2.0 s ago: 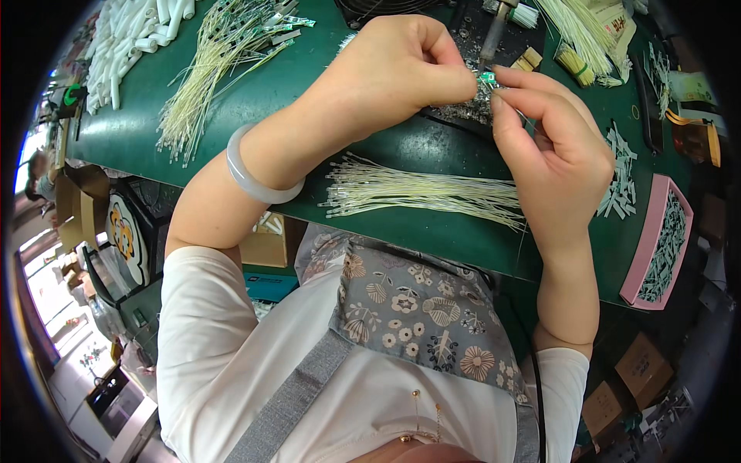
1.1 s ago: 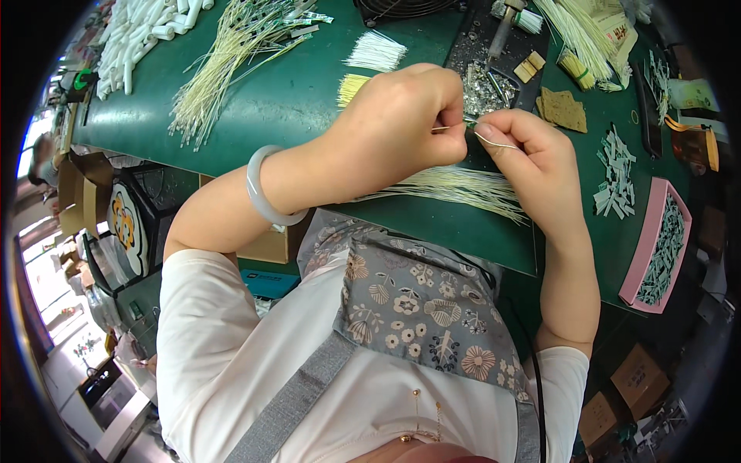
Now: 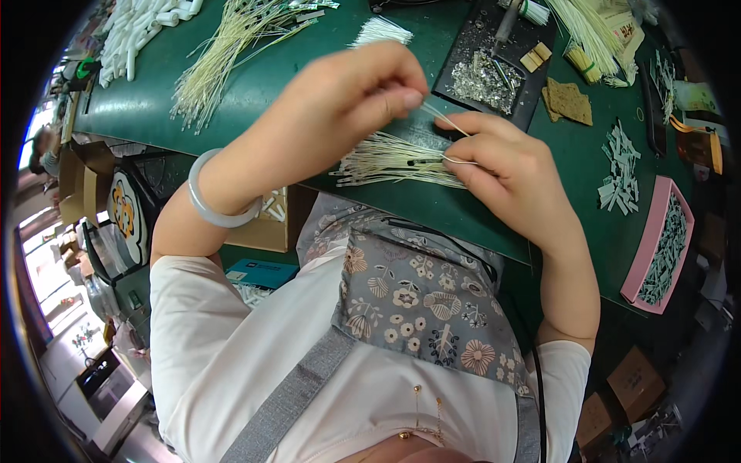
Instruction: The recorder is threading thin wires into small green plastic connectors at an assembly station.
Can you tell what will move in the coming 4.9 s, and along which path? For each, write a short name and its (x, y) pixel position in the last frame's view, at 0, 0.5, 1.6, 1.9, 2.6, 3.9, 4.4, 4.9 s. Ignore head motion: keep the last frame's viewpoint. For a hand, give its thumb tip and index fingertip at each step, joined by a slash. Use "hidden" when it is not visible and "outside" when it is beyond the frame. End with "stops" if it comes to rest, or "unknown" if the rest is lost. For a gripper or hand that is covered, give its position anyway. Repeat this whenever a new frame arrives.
small green circuit board with yellow lead: (430, 162) (432, 167) (477, 131) (479, 125) (477, 114) (490, 76) (497, 67) (501, 68)
long pale yellow wire: (446, 119) (452, 144) (430, 120) (448, 144) hidden hidden (341, 137) (336, 140)
thin silver solder wire: (461, 161) (462, 172) (503, 142) (504, 138) (508, 127) (501, 90) (506, 81) (507, 80)
left hand: (405, 100)/(403, 88) (433, 144)/(427, 128) (456, 137)/(459, 115) (466, 130)/(461, 120) (465, 121)/(455, 116) (474, 83)/(467, 80) (484, 73)/(471, 74) (481, 72)/(471, 71)
right hand: (460, 161)/(460, 154) (460, 171)/(462, 164) (487, 139)/(483, 123) (484, 136)/(481, 124) (489, 121)/(480, 106) (503, 100)/(512, 104) (510, 90)/(515, 92) (509, 89)/(516, 92)

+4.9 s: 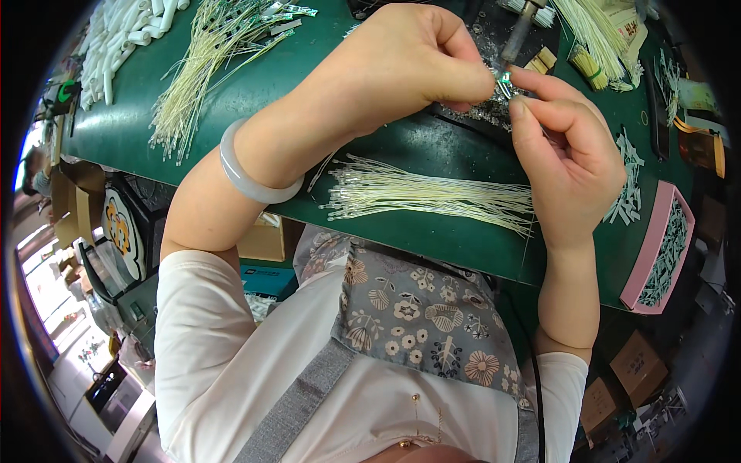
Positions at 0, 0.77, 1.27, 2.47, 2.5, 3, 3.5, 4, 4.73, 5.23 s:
small green circuit board with yellow lead: (504, 80) (493, 89) (493, 89) (492, 83) (491, 83) (500, 79) (506, 79) (484, 108) (469, 122) (468, 123)
long pale yellow wire: (323, 168) hidden hidden hidden hidden hidden hidden hidden (367, 135) (442, 125)
thin silver solder wire: (511, 95) (504, 98) (507, 102) (503, 98) (502, 99) (508, 93) (510, 93) (536, 143) (522, 162) (521, 161)
left hand: (481, 84)/(469, 83) (465, 100)/(454, 90) (469, 97)/(457, 89) (465, 92)/(456, 83) (468, 92)/(457, 84) (479, 86)/(465, 85) (485, 86)/(472, 84) (457, 117)/(449, 108) (392, 86)/(384, 63) (421, 131)/(405, 122)
right hand: (512, 105)/(520, 108) (509, 107)/(514, 106) (513, 111)/(516, 111) (509, 107)/(512, 105) (510, 107)/(512, 104) (513, 101)/(516, 98) (514, 98)/(519, 97) (505, 130)/(527, 123) (488, 140)/(489, 125) (487, 141)/(488, 126)

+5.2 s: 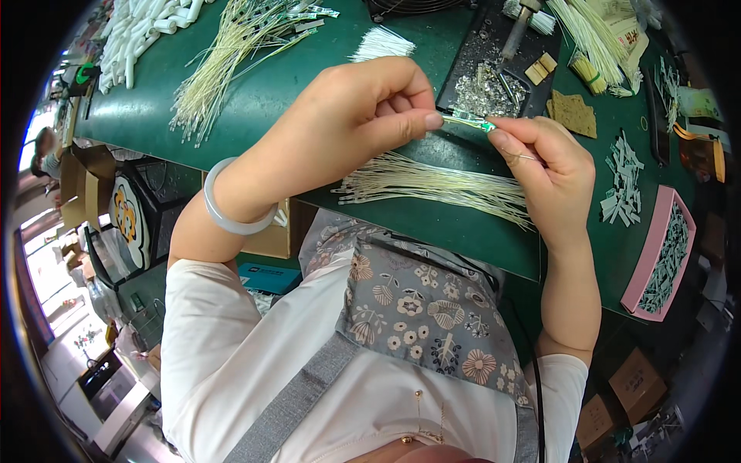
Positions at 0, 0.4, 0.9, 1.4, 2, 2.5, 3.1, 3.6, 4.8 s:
small green circuit board with yellow lead: (474, 120) (470, 123) (467, 129) (465, 134) (466, 132) (470, 129) (479, 107) (489, 91) (494, 84)
long pale yellow wire: (449, 120) (420, 134) (397, 141) (376, 148) (417, 158) (333, 199) (362, 164) (376, 146) (358, 146)
short white wire: hidden hidden hidden (388, 44) (454, 126) (458, 125) hidden hidden hidden
thin silver solder wire: (522, 156) (519, 158) (517, 157) (514, 156) (497, 158) (504, 160) (508, 116) (501, 107) (509, 90)
left hand: (430, 125)/(416, 117) (424, 111)/(410, 114) (376, 57)/(375, 49) (377, 52)/(382, 37) (447, 131)/(451, 116) (446, 129)/(438, 125) (450, 110)/(446, 103) (463, 96)/(455, 88) (479, 86)/(468, 75)

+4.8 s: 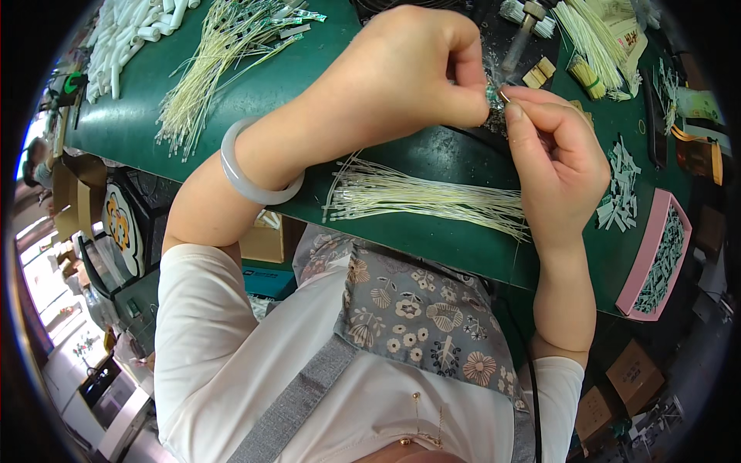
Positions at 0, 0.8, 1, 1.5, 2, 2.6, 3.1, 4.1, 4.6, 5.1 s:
small green circuit board with yellow lead: (491, 93) (493, 89) (496, 88) (497, 90) (482, 115) (176, 64) hidden hidden hidden hidden
long pale yellow wire: (348, 160) (367, 145) (367, 144) (363, 144) (348, 166) (166, 155) hidden hidden hidden hidden
thin silver solder wire: (506, 100) (508, 100) (511, 98) (513, 98) (533, 133) (635, 166) hidden hidden hidden hidden
left hand: (475, 95)/(463, 84) (479, 95)/(465, 87) (482, 93)/(467, 86) (482, 103)/(469, 89) (452, 118)/(444, 110) (167, 75)/(154, 85) (251, 13)/(241, 12) (294, 13)/(281, 15) (292, 4)/(282, 8) outside/(271, 5)
right hand: (508, 110)/(515, 110) (507, 108)/(517, 110) (507, 108)/(518, 110) (510, 110)/(523, 110) (516, 139)/(533, 132) (631, 156)/(632, 151) (623, 170)/(631, 166) (628, 170)/(630, 169) (635, 169)/(638, 165) (630, 165)/(635, 160)

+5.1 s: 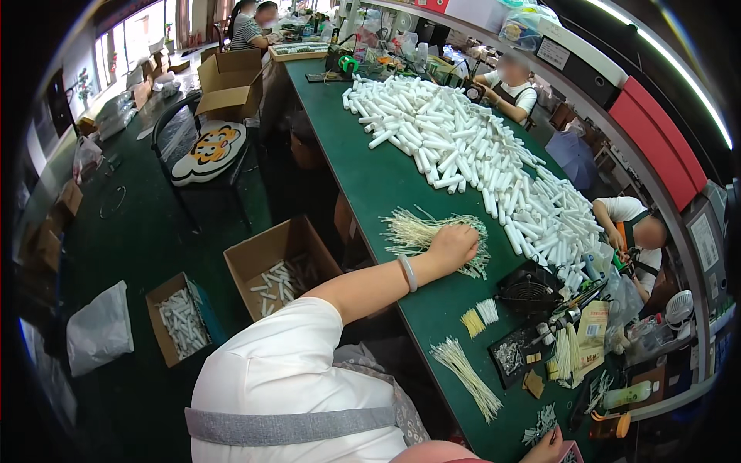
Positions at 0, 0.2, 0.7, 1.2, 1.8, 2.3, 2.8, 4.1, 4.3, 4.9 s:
thin silver solder wire: hidden hidden hidden hidden hidden hidden hidden (521, 388) (512, 388) (504, 377)
small green circuit board: hidden hidden hidden hidden hidden hidden hidden (508, 376) (498, 375) (493, 362)
left hand: (473, 246)/(469, 243) (471, 247)/(469, 244) (471, 248)/(468, 246) (472, 249)/(469, 247) (478, 249)/(472, 247) (483, 219)/(490, 192) (506, 153)/(516, 106) (470, 321)/(471, 317) (474, 319)/(475, 315) (488, 360)/(492, 352)
right hand: (550, 430)/(555, 428) (550, 429)/(554, 429) (550, 428)/(554, 428) (558, 433)/(557, 434) (561, 435)/(559, 435) (556, 430)/(555, 430) (551, 440)/(555, 438) (513, 383)/(514, 380) (503, 384)/(506, 379) (494, 369)/(497, 363)

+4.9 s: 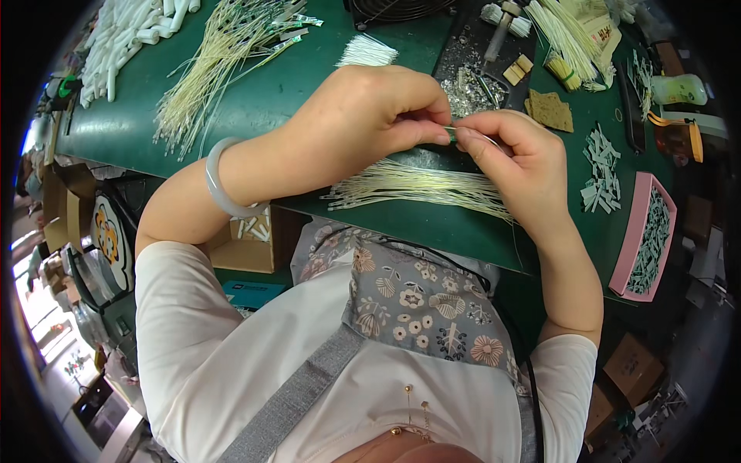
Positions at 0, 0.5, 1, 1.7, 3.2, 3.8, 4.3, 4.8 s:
thin silver solder wire: (489, 140) (512, 131) (506, 118) (499, 114) (491, 95) (505, 100) (491, 146) (519, 142)
small green circuit board: (450, 128) (470, 119) (469, 113) (474, 98) (490, 83) (482, 91) (470, 130) (483, 121)
short yellow wire: (443, 127) (461, 117) hidden hidden hidden hidden (439, 131) (447, 122)
left hand: (436, 134)/(432, 117) (451, 127)/(444, 118) (445, 119)/(436, 111) (445, 104)/(437, 97) (473, 84)/(463, 86) (457, 101)/(446, 92) (445, 131)/(441, 120) (368, 147)/(365, 138)
right hand: (461, 137)/(460, 122) (479, 124)/(470, 112) (501, 124)/(497, 112) (510, 125)/(518, 121) (496, 103)/(508, 109) (510, 114)/(523, 111) (476, 145)/(474, 141) (499, 133)/(491, 132)

